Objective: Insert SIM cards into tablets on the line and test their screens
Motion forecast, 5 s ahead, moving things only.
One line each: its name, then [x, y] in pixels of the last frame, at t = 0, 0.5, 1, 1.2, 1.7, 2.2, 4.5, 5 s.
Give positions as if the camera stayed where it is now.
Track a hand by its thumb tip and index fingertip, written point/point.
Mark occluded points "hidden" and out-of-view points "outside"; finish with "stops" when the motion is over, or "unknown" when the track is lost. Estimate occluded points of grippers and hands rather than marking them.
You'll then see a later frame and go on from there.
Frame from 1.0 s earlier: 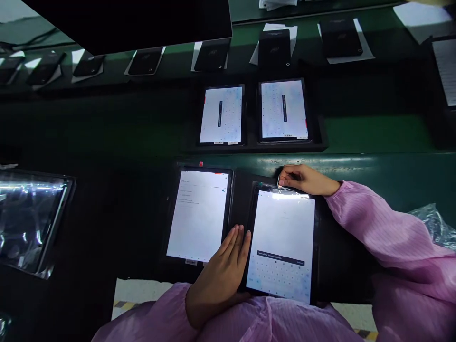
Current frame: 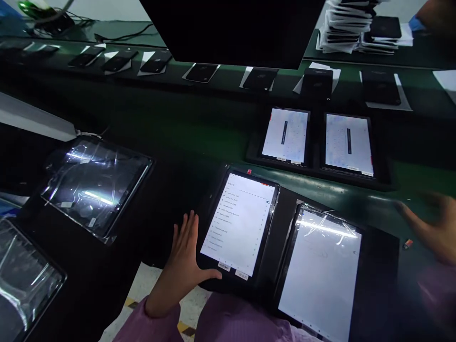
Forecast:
black tablet: [239, 224] [237, 223] [237, 222] [237, 223] [274, 159] stops
black tablet: [286, 135] [286, 135] [286, 135] [286, 135] [286, 135] hidden [248, 271] [252, 267]
black tablet: [348, 144] [348, 144] [348, 144] [348, 144] [348, 144] hidden [345, 292] [337, 289]
black foam tray: [317, 144] [317, 144] [317, 144] [317, 144] [354, 153] hidden [294, 286] [292, 290]
small SIM card with red tab: [249, 172] [247, 171] [248, 171] [249, 171] [306, 233] [397, 331] hidden [337, 251]
left hand: [223, 268]/[197, 214] [217, 266]/[197, 217] [216, 264]/[198, 217] [218, 252]/[201, 203] [322, 154]/[313, 155] unknown
right hand: [390, 204]/[399, 200] [245, 171]/[252, 173] [245, 171]/[251, 173] [248, 166]/[254, 166] outside outside/[391, 337] unknown

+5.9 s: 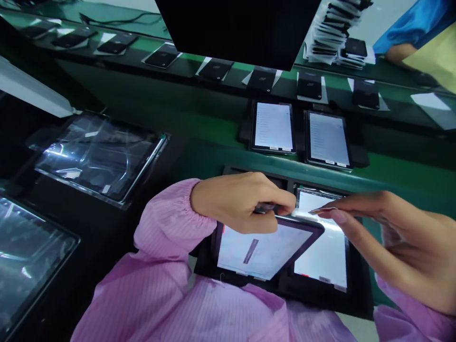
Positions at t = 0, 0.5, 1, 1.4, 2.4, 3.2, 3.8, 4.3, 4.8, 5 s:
black tablet: [262, 247] [260, 246] [254, 250] [253, 252] [257, 233] [330, 191] stops
black tablet: [322, 239] [322, 239] [322, 239] [322, 239] [322, 239] [322, 239] [323, 242] [402, 266] [416, 277] [421, 278]
small SIM card with orange tab: hidden hidden hidden hidden hidden [378, 211] [421, 200] outside outside outside
small SIM card with red tab: [317, 211] [315, 211] [266, 206] [267, 211] [259, 188] [256, 151] stops
left hand: [267, 214]/[274, 224] [274, 218]/[276, 216] [269, 201]/[250, 197] [265, 204]/[245, 202] [266, 171]/[249, 174] [321, 197]/[312, 196] [316, 201]/[310, 199] [416, 229]/[426, 241] [431, 248]/[446, 260] [440, 255]/outside
right hand: [336, 218]/[332, 215] [327, 212]/[325, 214] [270, 206]/[273, 213] [269, 214]/[270, 218] [300, 170]/[290, 161] [370, 209]/[374, 213] [412, 202]/[404, 201] outside outside outside

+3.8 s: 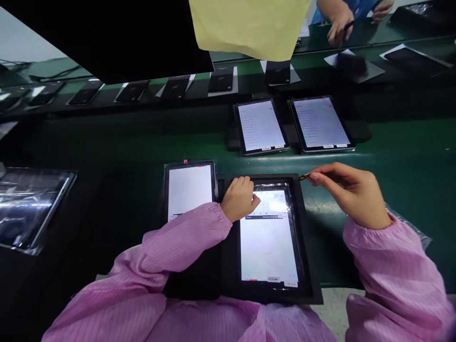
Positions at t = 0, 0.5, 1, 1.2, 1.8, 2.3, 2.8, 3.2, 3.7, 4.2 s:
black tablet: [267, 235] [282, 254] [288, 264] [285, 265] [289, 272] [284, 278] [278, 273] [269, 235] [262, 196] [261, 197]
small SIM card with orange tab: [304, 177] [325, 210] [339, 227] [348, 228] [290, 229] [290, 235] [283, 233] [263, 180] [256, 150] [256, 149]
left hand: [253, 195]/[251, 194] [274, 215]/[290, 224] [283, 233]/[295, 243] [295, 238]/[295, 231] [276, 222]/[266, 221] [274, 226]/[264, 231] [267, 224]/[255, 226] [245, 164]/[249, 175] [210, 138]/[220, 138] [200, 195]/[203, 185]
right hand: [311, 177]/[310, 178] [351, 212]/[347, 210] [368, 228]/[362, 230] [371, 234]/[363, 231] [301, 235]/[299, 233] [305, 243]/[301, 245] [287, 238]/[303, 254] [332, 161]/[323, 159] [280, 158]/[283, 142] [288, 195]/[273, 182]

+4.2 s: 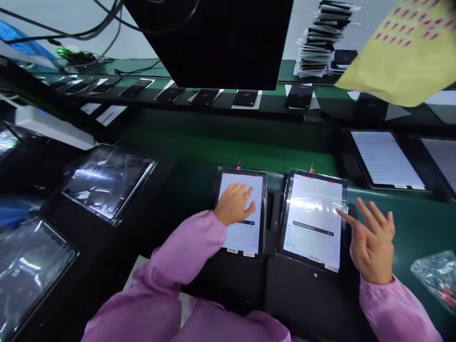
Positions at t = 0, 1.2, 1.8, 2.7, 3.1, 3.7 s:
small SIM card with red tab: [239, 168] [239, 168] [239, 168] [241, 168] [313, 151] hidden
left hand: [253, 204]/[254, 195] [223, 191]/[233, 182] [228, 256]/[207, 206] [217, 247]/[208, 215] [226, 249]/[211, 216] [287, 259]/[285, 220]
right hand: [356, 229]/[337, 211] [309, 189]/[303, 183] [245, 168]/[243, 170] [240, 170]/[242, 169] [314, 147]/[317, 149] [323, 172]/[322, 174]

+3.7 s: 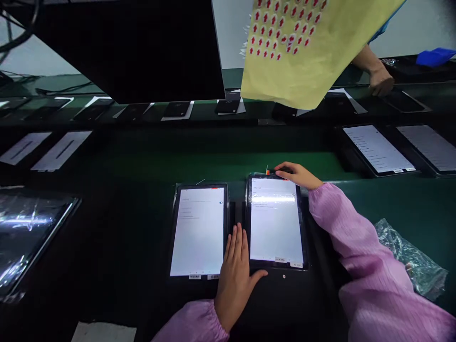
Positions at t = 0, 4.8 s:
black tablet: [25, 148] [190, 301]
black tablet: [62, 151] [288, 273]
black foam tray: [43, 151] [242, 293]
small SIM card with orange tab: [268, 172] [341, 269]
left hand: [259, 267]/[246, 230] [178, 244]/[179, 230]
right hand: [277, 172]/[278, 173] [341, 271]/[342, 269]

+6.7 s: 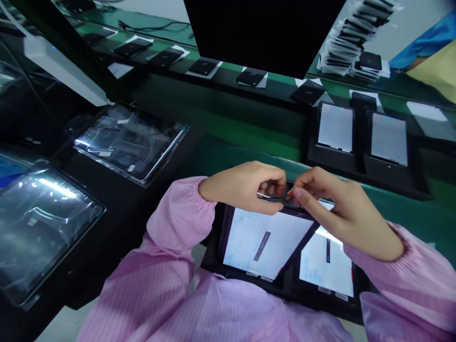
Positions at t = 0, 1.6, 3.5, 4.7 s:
black tablet: [265, 242] [265, 195] [277, 193] [277, 193]
black tablet: [327, 253] [327, 253] [401, 287] [400, 287]
small SIM card with orange tab: [289, 195] [282, 154] [308, 160] [308, 160]
small SIM card with red tab: hidden [386, 223] outside outside
left hand: [280, 205]/[278, 198] [257, 136]/[256, 146] outside/[438, 249] [446, 249]/[443, 255]
right hand: [296, 194]/[297, 196] [392, 222]/[394, 223] outside outside

